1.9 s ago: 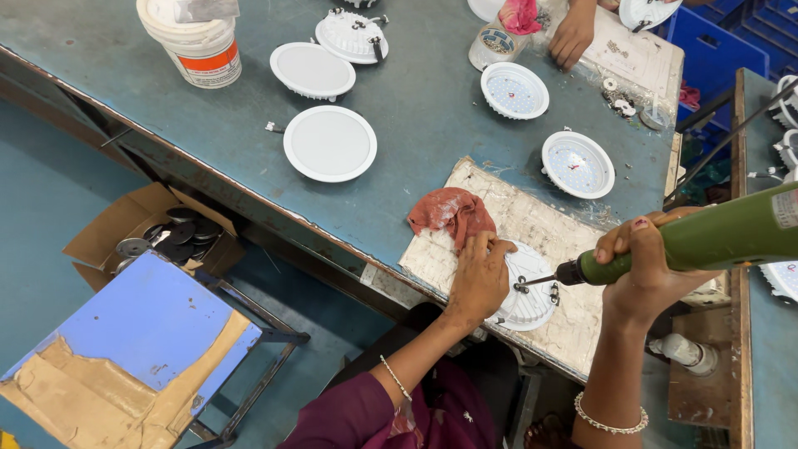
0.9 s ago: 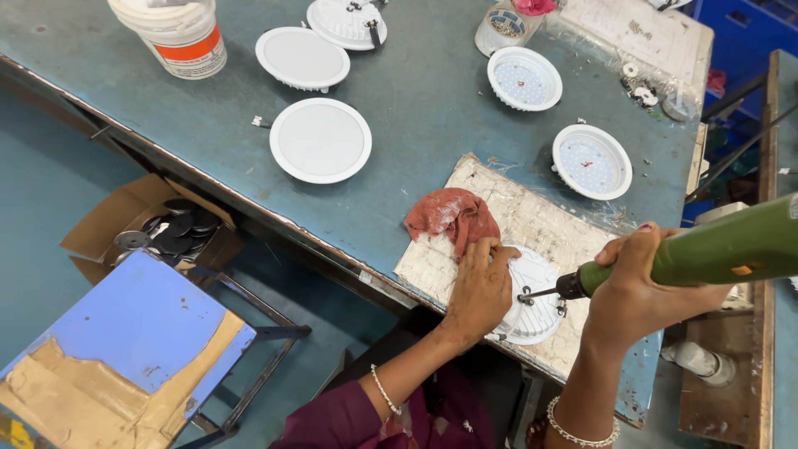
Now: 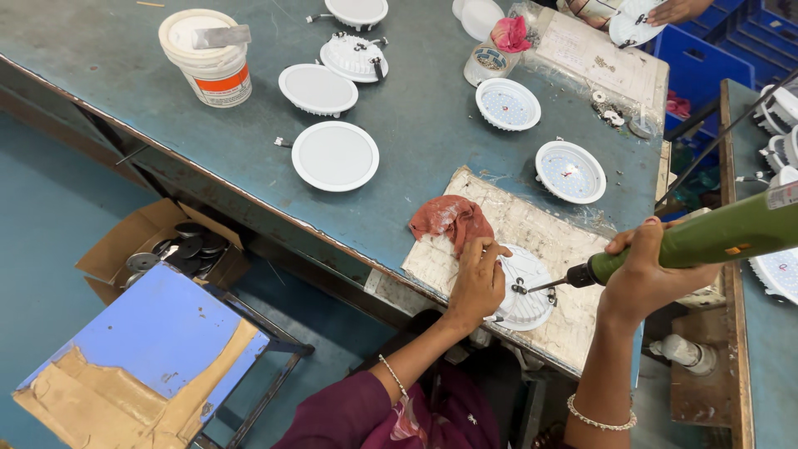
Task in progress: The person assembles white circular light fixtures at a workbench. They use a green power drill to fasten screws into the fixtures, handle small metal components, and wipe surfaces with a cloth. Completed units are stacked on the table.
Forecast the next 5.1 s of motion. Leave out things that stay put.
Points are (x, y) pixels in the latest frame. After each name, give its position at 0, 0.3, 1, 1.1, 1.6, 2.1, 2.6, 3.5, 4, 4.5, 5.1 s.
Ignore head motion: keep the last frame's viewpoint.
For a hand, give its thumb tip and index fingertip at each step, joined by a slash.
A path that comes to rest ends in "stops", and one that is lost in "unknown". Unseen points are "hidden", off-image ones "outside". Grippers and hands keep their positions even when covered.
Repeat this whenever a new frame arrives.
green power drill: (698, 239) (698, 234) (752, 220) (797, 224) (780, 199) stops
reddish-brown cloth: (451, 220) (451, 220) (451, 220) (451, 220) (451, 220) (451, 220) (462, 216) (429, 228) (429, 244) (458, 226) (415, 272)
left hand: (498, 266)/(506, 254) (496, 267)/(505, 259) (483, 316)/(510, 307) (491, 313)/(514, 304) (488, 231)/(498, 237) (467, 225)/(461, 234) (454, 228)/(452, 197) (407, 191)/(418, 212) (412, 236)/(445, 229) (384, 229)/(435, 219) (389, 244)/(424, 222)
right hand: (648, 224)/(697, 222) (639, 217)/(664, 228) (655, 201)/(681, 205) (687, 203)/(725, 202) (567, 292)/(576, 278) (547, 292)/(554, 286) (537, 299)/(543, 285) (418, 261)/(415, 228) (420, 264)/(425, 234) (463, 245)/(465, 221) (425, 275)/(418, 276)

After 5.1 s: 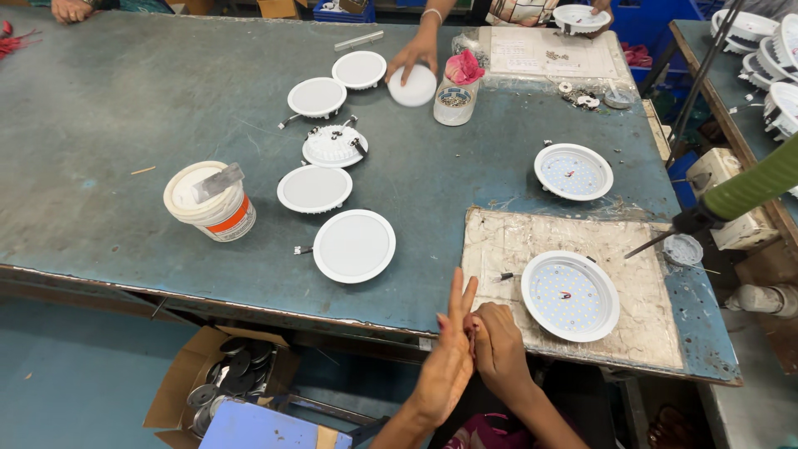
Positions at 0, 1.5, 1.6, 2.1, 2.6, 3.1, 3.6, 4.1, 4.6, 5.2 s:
white circular light fixture: (570, 296) (570, 296) (570, 296) (570, 296) (570, 296) (566, 296) (547, 318) (553, 309) (552, 316) (547, 304)
reddish-brown cloth: (471, 329) hidden (494, 313) (459, 247) (468, 250) stops
white diffuser disc: (411, 85) (408, 105) (409, 99) (430, 181) (519, 307) (691, 370) (593, 383) (552, 364) (546, 351) (556, 309)
left hand: (438, 315)/(458, 275) (438, 122)/(395, 80) (432, 120)/(391, 79) (432, 199)/(418, 145) (511, 363)/(460, 267) (548, 282)/(530, 254) (538, 302)/(521, 286) (526, 319)/(510, 311) (523, 329)/(559, 307) (554, 330)/(555, 290)
right hand: (478, 322)/(471, 324) (473, 262)/(485, 243) (472, 271)/(485, 250) (439, 281)/(468, 236) (570, 343)/(575, 319) (727, 386)/(750, 375) (643, 418)/(635, 400) (589, 398)/(577, 384) (579, 384)/(566, 369) (557, 331)/(570, 307)

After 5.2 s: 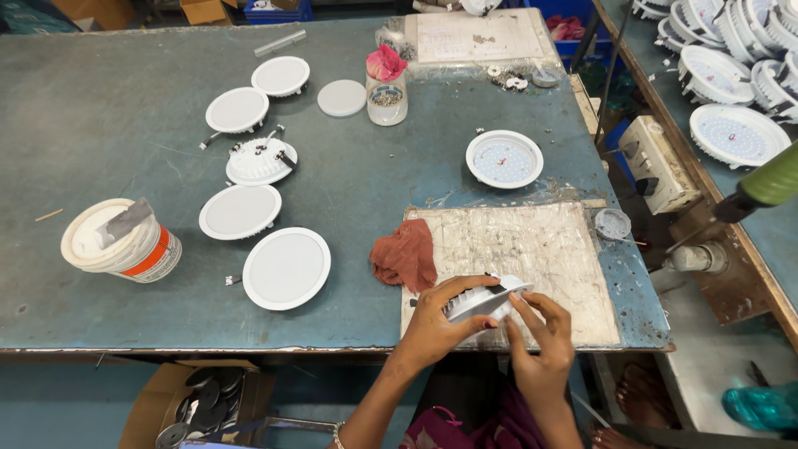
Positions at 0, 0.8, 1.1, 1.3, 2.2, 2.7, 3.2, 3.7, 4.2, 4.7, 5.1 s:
white circular light fixture: (486, 299) (491, 303) (490, 303) (492, 303) (484, 304) (483, 296) (487, 319) (492, 332) (497, 335) (503, 333) (506, 336)
left hand: (495, 324)/(494, 283) (496, 316)/(496, 291) (496, 318)/(497, 291) (497, 316)/(498, 290) (484, 312)/(485, 289) (475, 291)/(470, 267) (502, 339)/(486, 275) (500, 352)/(485, 289) (500, 355)/(507, 313) (503, 353)/(513, 317) (506, 356)/(516, 320)
right hand: (505, 321)/(513, 296) (509, 394)/(505, 384) (499, 441)/(488, 430) (501, 431)/(491, 422) (507, 320)/(521, 273) (510, 313)/(518, 281) (504, 308)/(499, 299) (510, 292)/(512, 310) (510, 291)/(516, 317) (514, 250)/(507, 252) (504, 233)/(507, 234)

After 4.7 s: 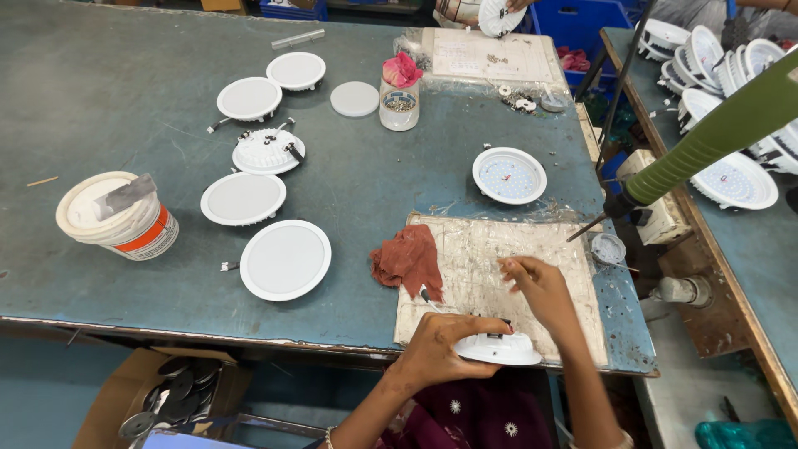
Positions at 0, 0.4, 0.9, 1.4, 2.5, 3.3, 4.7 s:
green power drill: (717, 131) (717, 131) (717, 131) (717, 131) (717, 131) (717, 131) (722, 333)
white circular light fixture: (496, 345) (498, 349) (497, 352) (509, 350) (514, 351) (502, 337) (499, 336)
left hand: (494, 365)/(507, 331) (496, 369)/(509, 334) (502, 370)/(516, 333) (519, 369)/(535, 329) (521, 367)/(537, 335) (507, 355)/(517, 321) (508, 355)/(514, 321)
right hand: (511, 266)/(503, 268) (500, 249)/(503, 251) (526, 362)/(517, 355) (534, 358)/(534, 349) (536, 358)/(532, 356) outside outside/(698, 301)

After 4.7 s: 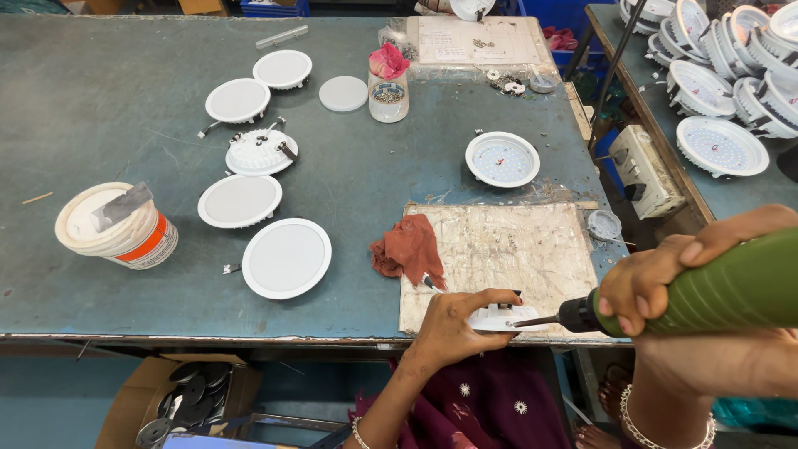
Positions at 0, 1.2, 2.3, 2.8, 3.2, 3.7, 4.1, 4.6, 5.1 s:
green power drill: (711, 289) (708, 269) (761, 140) stops
white circular light fixture: (501, 317) (501, 306) (493, 293) (488, 304) (486, 311) (491, 321) (492, 321) (488, 317) (484, 317)
left hand: (512, 334)/(515, 301) (511, 324)/(510, 289) (489, 311)/(478, 250) (490, 319)/(478, 266) (494, 322)/(477, 284) (496, 329)/(505, 307) (507, 335)/(518, 318) (496, 332)/(501, 309) (507, 328)/(502, 300)
right hand: outside/(692, 266) outside/(671, 252) (507, 312)/(512, 277) (490, 321)/(491, 290) (486, 270)/(499, 298) (479, 267)/(492, 304) (515, 232)/(510, 223) (544, 219)/(544, 213) (503, 326)/(503, 327)

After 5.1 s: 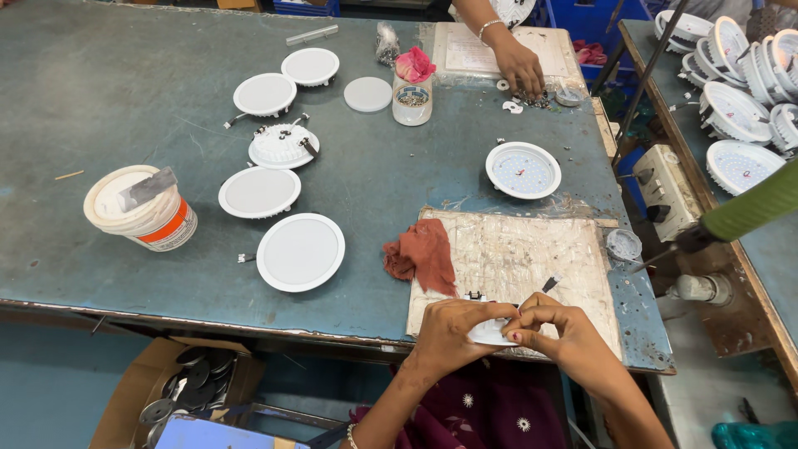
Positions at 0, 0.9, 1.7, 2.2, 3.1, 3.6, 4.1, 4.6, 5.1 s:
green power drill: (754, 208) (754, 208) (772, 260) (768, 320) (724, 335) (746, 277) (716, 286) hidden hidden
white circular light fixture: (493, 328) (497, 316) (499, 310) (501, 309) (498, 309) (492, 336) (459, 325) (306, 246) (298, 238)
left hand: (515, 342)/(512, 313) (514, 332)/(509, 300) (516, 328)/(509, 294) (518, 327)/(511, 291) (517, 327)/(510, 293) (494, 351)/(490, 313) (435, 338)/(436, 321) (312, 275)/(314, 246) (323, 272)/(315, 238)
right hand: (511, 339)/(511, 340) (727, 201)/(738, 189) outside/(726, 255) outside/(677, 275) outside/(646, 296) outside/(725, 270) (736, 282)/(716, 280) (557, 284)/(559, 284) (557, 284)/(557, 288)

